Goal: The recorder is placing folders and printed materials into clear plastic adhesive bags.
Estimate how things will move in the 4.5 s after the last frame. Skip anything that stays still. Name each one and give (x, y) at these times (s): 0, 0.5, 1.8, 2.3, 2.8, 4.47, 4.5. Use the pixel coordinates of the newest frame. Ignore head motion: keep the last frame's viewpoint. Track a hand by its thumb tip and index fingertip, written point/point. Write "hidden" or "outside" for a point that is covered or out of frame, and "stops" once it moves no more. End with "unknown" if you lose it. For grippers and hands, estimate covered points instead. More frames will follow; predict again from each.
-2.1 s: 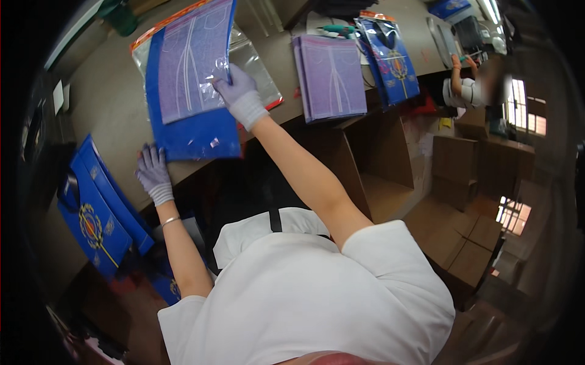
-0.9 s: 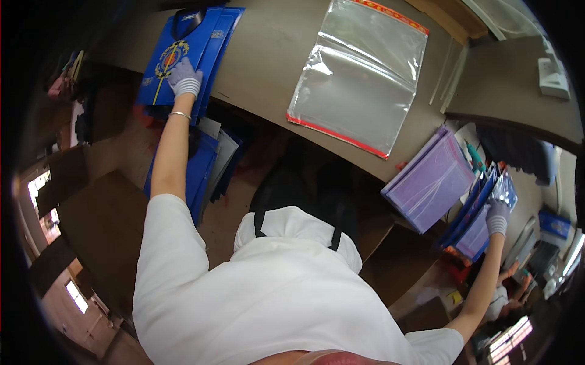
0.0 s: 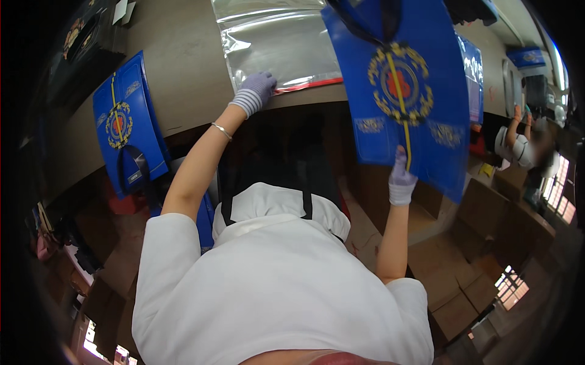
blue paper shirt with gold emblem: (400, 89) (339, 127) (342, 134) (349, 132) (353, 134) (303, 102) (307, 100)
clear plastic bag with red strip: (279, 36) (278, 24) (279, 31) (277, 22) (280, 26) (279, 34) (284, 32)
left hand: (273, 86)/(271, 83) (249, 39)/(249, 39) (237, 83)/(235, 80) (253, 71)/(242, 61) (250, 71)/(247, 68) (248, 61)/(244, 64) (252, 58)/(247, 61)
right hand: (398, 153)/(403, 146) (363, 189)/(366, 177) (371, 184)/(369, 173) (367, 184)/(365, 170) (372, 187)/(369, 176) (360, 91)/(360, 92) (361, 71)/(363, 70)

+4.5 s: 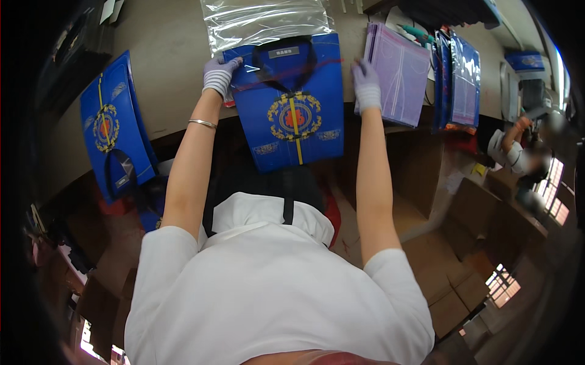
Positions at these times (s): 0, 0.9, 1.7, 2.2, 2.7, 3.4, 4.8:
blue paper shirt with gold emblem: (292, 106) (291, 95) (283, 44) (284, 43) (308, 63) (289, 65) (275, 41)
clear plastic bag with red strip: (271, 33) (289, 90) (281, 41) (283, 40) (306, 60) (289, 65) (275, 41)
purple printed paper trousers: (402, 77) (402, 77) (402, 77) (426, 137) (316, 56) (278, 62) (277, 45)
left hand: (238, 61)/(233, 64) (255, 169)/(256, 168) (283, 103)/(283, 98) (295, 70)/(294, 70) (315, 101)/(316, 96) (241, 122)/(246, 128) (191, 92)/(211, 84)
right hand: (351, 73)/(352, 72) (339, 145)/(335, 146) (370, 123)/(358, 130) (396, 175)/(392, 173) (308, 104)/(310, 93) (254, 133)/(254, 126) (327, 41)/(343, 43)

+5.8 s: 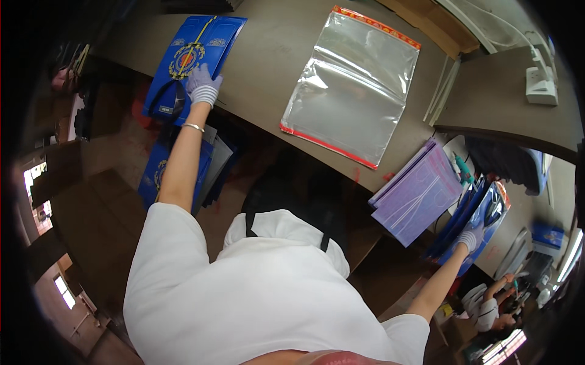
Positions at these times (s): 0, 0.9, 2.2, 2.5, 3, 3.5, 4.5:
blue paper shirt with gold emblem: (477, 224) (474, 237) stops
clear plastic bag with red strip: (479, 221) (476, 235) stops
blue paper shirt with gold emblem: (187, 66) (401, 208) (319, 216) (331, 218) (333, 216) (334, 213) (334, 206)
clear plastic bag with red strip: (352, 87) (352, 88) (365, 78) (359, 84) (350, 97) (351, 95) (357, 95)
left hand: (221, 76)/(210, 67) (317, 133)/(325, 128) (328, 109)/(328, 102) (304, 114)/(297, 101) (286, 115)/(284, 107) (292, 115)/(290, 108) (295, 118)/(296, 113)
right hand: (472, 226)/(481, 222) (394, 264)/(403, 261) (340, 274)/(344, 267) (341, 271)/(344, 264) (339, 268)/(343, 261) (335, 267)/(342, 256) (330, 258)/(332, 249)

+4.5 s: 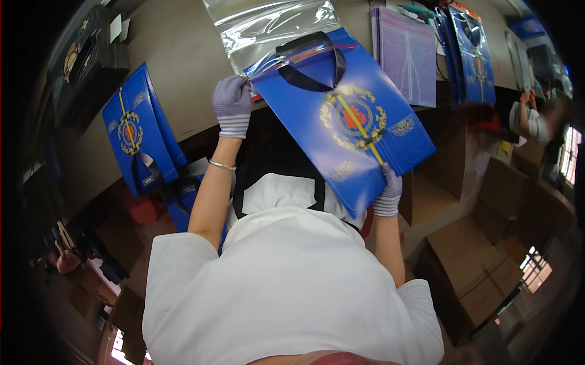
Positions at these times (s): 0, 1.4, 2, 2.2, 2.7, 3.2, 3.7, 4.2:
blue paper shirt with gold emblem: (347, 117) (300, 91) (299, 99) (300, 98) (351, 55) (280, 38) (292, 33) (321, 42)
clear plastic bag with red strip: (279, 29) (276, 37) (282, 51) (298, 92) (347, 50) (279, 36) (291, 31) (319, 40)
purple printed paper trousers: (408, 57) (408, 57) (408, 57) (408, 57) (408, 57) (408, 57) (431, 107) (304, 30)
left hand: (249, 84)/(246, 80) (244, 90)/(242, 91) (252, 122)/(253, 122) (269, 182)/(269, 182) (300, 191)/(305, 185) (303, 87)/(301, 82) (313, 63)/(312, 63) (320, 70)/(322, 67)
right hand: (385, 164)/(380, 157) (348, 39)/(349, 35) (354, 84)/(354, 80) (359, 152)/(357, 153) (389, 114)/(386, 98) (399, 105)/(393, 113) (416, 152)/(414, 147) (325, 74)/(321, 72)

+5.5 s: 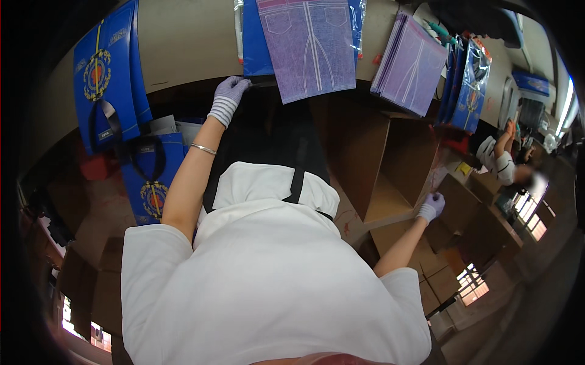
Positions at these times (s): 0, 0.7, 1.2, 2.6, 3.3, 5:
blue paper shirt with gold emblem: (258, 41) (298, 34) (294, 25) (498, 150) (476, 82) (481, 99)
clear plastic bag with red strip: (300, 32) (298, 34) (294, 25) (498, 150) (475, 84) (481, 101)
purple printed paper trousers: (309, 44) (298, 15) (293, 11) (496, 151) (484, 84) (482, 106)
blue paper shirt with gold emblem: (101, 77) (101, 77) (101, 77) (101, 77) (94, 78) (370, 117)
clear plastic bag with red strip: (239, 32) (239, 32) (239, 32) (239, 32) (239, 32) outside
left hand: (247, 81)/(247, 84) (254, 86)/(256, 88) (219, 51)/(253, 46) (174, 60)/(187, 51) (123, 84)/(109, 85) outside
right hand: (430, 188)/(435, 187) (310, 106)/(301, 103) (290, 82)/(284, 77) (520, 139)/(522, 138) (454, 65)/(450, 62) (382, 183)/(389, 175)

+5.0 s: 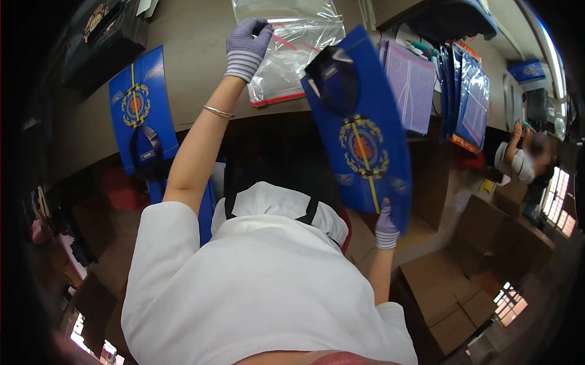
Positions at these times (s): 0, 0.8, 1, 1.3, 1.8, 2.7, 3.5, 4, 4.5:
blue paper shirt with gold emblem: (362, 137) (347, 137) (345, 138) (343, 137) (341, 138) (338, 133) (320, 102) (317, 91) (320, 89)
clear plastic bag with red strip: (292, 20) (291, 40) (289, 38) (290, 34) (294, 37) (298, 47) (298, 34) (300, 50) (318, 87)
left hand: (274, 33)/(271, 30) (251, 84)/(245, 76) (246, 86)/(242, 81) (246, 87)/(244, 84) (251, 91)/(250, 88) (258, 96)/(257, 92) (264, 59)/(253, 60) (261, 85)/(262, 86) (282, 165)/(282, 167)
right hand: (387, 198)/(394, 191) (392, 176)/(392, 165) (392, 177)/(389, 166) (386, 178)/(383, 168) (380, 178)/(377, 170) (376, 177)/(374, 170) (362, 61)/(363, 58) (363, 71)/(364, 69) (354, 148)/(350, 152)

